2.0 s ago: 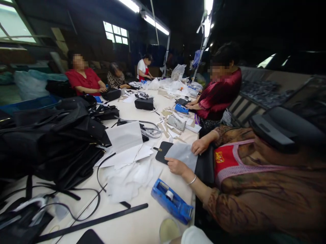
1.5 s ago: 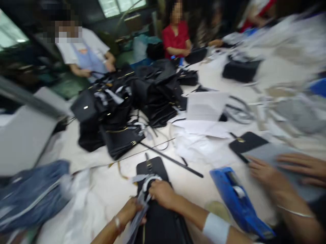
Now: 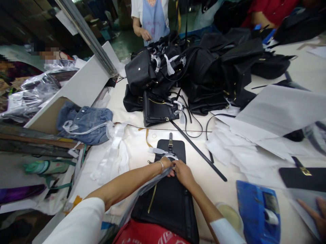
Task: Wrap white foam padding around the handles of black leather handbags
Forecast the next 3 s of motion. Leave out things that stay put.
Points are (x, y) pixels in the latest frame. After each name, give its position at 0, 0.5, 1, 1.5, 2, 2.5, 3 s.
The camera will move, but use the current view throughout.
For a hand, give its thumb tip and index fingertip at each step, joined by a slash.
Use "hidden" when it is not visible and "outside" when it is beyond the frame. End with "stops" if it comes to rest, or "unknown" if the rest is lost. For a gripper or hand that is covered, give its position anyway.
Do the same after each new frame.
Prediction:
black leather handbag with gold zipper: (168, 193) (165, 196) (159, 198) (147, 218) (124, 237) (128, 225) (141, 204)
left hand: (175, 165)/(175, 170) (169, 171)/(170, 174) (175, 166)/(175, 166) (125, 203)/(130, 212) (122, 208)/(126, 211) (135, 180)/(131, 184) (133, 165)/(135, 170)
right hand: (176, 167)/(172, 164) (174, 169)/(172, 168) (148, 185)/(152, 181) (161, 163)/(162, 164) (126, 183)/(129, 178) (124, 186)/(129, 178) (143, 162)/(146, 160)

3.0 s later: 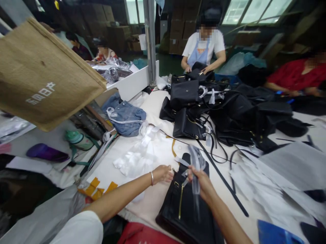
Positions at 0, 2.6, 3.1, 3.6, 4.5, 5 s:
black leather handbag with gold zipper: (190, 203) hidden hidden (217, 219) (207, 216) (208, 215)
small white foam sheet: hidden (249, 183) (246, 186) (228, 198) (171, 189) (165, 189)
right hand: (191, 166)/(189, 166) outside outside (282, 229)/(275, 221) (186, 210)/(183, 197) (189, 200)/(186, 190)

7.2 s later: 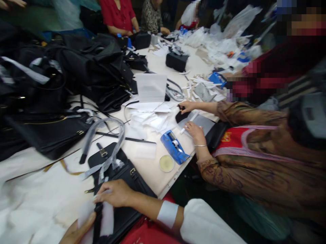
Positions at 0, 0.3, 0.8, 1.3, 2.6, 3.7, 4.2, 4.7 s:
black leather handbag with gold zipper: (120, 193) (113, 201) (107, 206) (109, 208) (120, 200) (126, 196) (128, 198) (124, 206)
small white foam sheet: (97, 217) (95, 219) (88, 221) (89, 214) (108, 200) (113, 211) (113, 214) (108, 216)
left hand: (99, 209)/(103, 197) (93, 210)/(101, 200) (88, 215)/(100, 207) (95, 214)/(100, 203) (108, 205)/(112, 199) (121, 203)/(122, 203) (122, 204)/(122, 205) (118, 204)/(118, 205)
right hand: (97, 201)/(101, 197) (96, 196)/(97, 201) (90, 210)/(91, 207) (92, 206)/(97, 205) (109, 192)/(112, 198) (189, 154)/(189, 154) (193, 158)/(193, 160) unknown

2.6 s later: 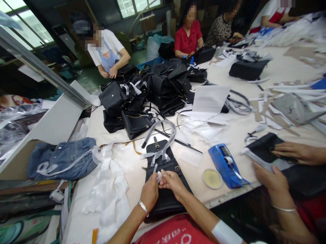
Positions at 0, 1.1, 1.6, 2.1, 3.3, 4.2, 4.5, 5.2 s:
black leather handbag with gold zipper: (166, 183) (171, 182) (172, 185) (169, 188) (160, 179) (157, 186) (156, 188) (156, 192)
small white foam sheet: (158, 178) (161, 187) (161, 189) (158, 188) (148, 183) (144, 187) (143, 189) (136, 189)
left hand: (157, 182)/(160, 179) (168, 185)/(166, 186) (169, 186)/(167, 187) (166, 184)/(164, 185) (151, 174)/(153, 172) (146, 179)/(149, 172) (138, 191)/(146, 191) (136, 193)/(142, 193)
right hand: (162, 171)/(161, 178) (246, 177)/(245, 178) (252, 184)/(250, 187) unknown

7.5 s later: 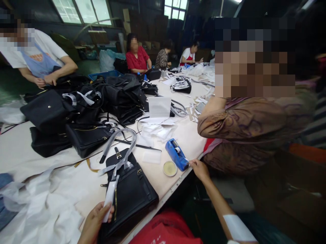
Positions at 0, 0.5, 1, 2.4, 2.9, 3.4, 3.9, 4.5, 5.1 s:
black leather handbag with gold zipper: (128, 193) (126, 197) (120, 197) (106, 171) (118, 193) (123, 193) (125, 190) (125, 182) (125, 186)
small white foam sheet: (109, 200) (109, 198) (106, 198) (101, 187) (100, 202) (105, 203) stops
small white foam sheet: (152, 157) (152, 157) (152, 157) (152, 157) (152, 157) (152, 157) (152, 158) (139, 167) (139, 175)
left hand: (114, 203)/(113, 207) (109, 203)/(109, 209) (105, 205)/(107, 206) (79, 182)/(89, 183) (96, 202)/(99, 208) (103, 200)/(103, 199) (146, 180)/(140, 171) (140, 169)/(140, 166) (138, 169)/(140, 166)
right hand: (191, 162)/(190, 165) (191, 169)/(192, 171) (105, 207)/(102, 212) unknown

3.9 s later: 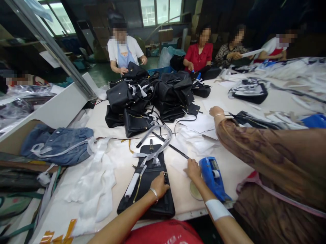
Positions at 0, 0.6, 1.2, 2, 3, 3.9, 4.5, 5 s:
black leather handbag with gold zipper: (149, 184) (151, 181) (150, 185) (153, 186) (155, 187) (156, 186) (155, 184) (158, 182)
small white foam sheet: (181, 167) (167, 172) (165, 180) (168, 182) (171, 182) (176, 181) (176, 177) (180, 178)
left hand: (169, 187)/(166, 174) (168, 175)/(168, 172) (166, 174)/(169, 172) (172, 173)/(173, 176) (177, 180)/(176, 177) (181, 184)/(182, 183) (181, 180)/(180, 179) (185, 184)/(185, 183)
right hand: (186, 170)/(189, 163) (172, 177)/(168, 170) (172, 182)/(169, 175) (173, 170)/(173, 171) (180, 178)/(174, 174) (180, 179)/(177, 174) (180, 177)/(180, 176) (184, 178)/(184, 180)

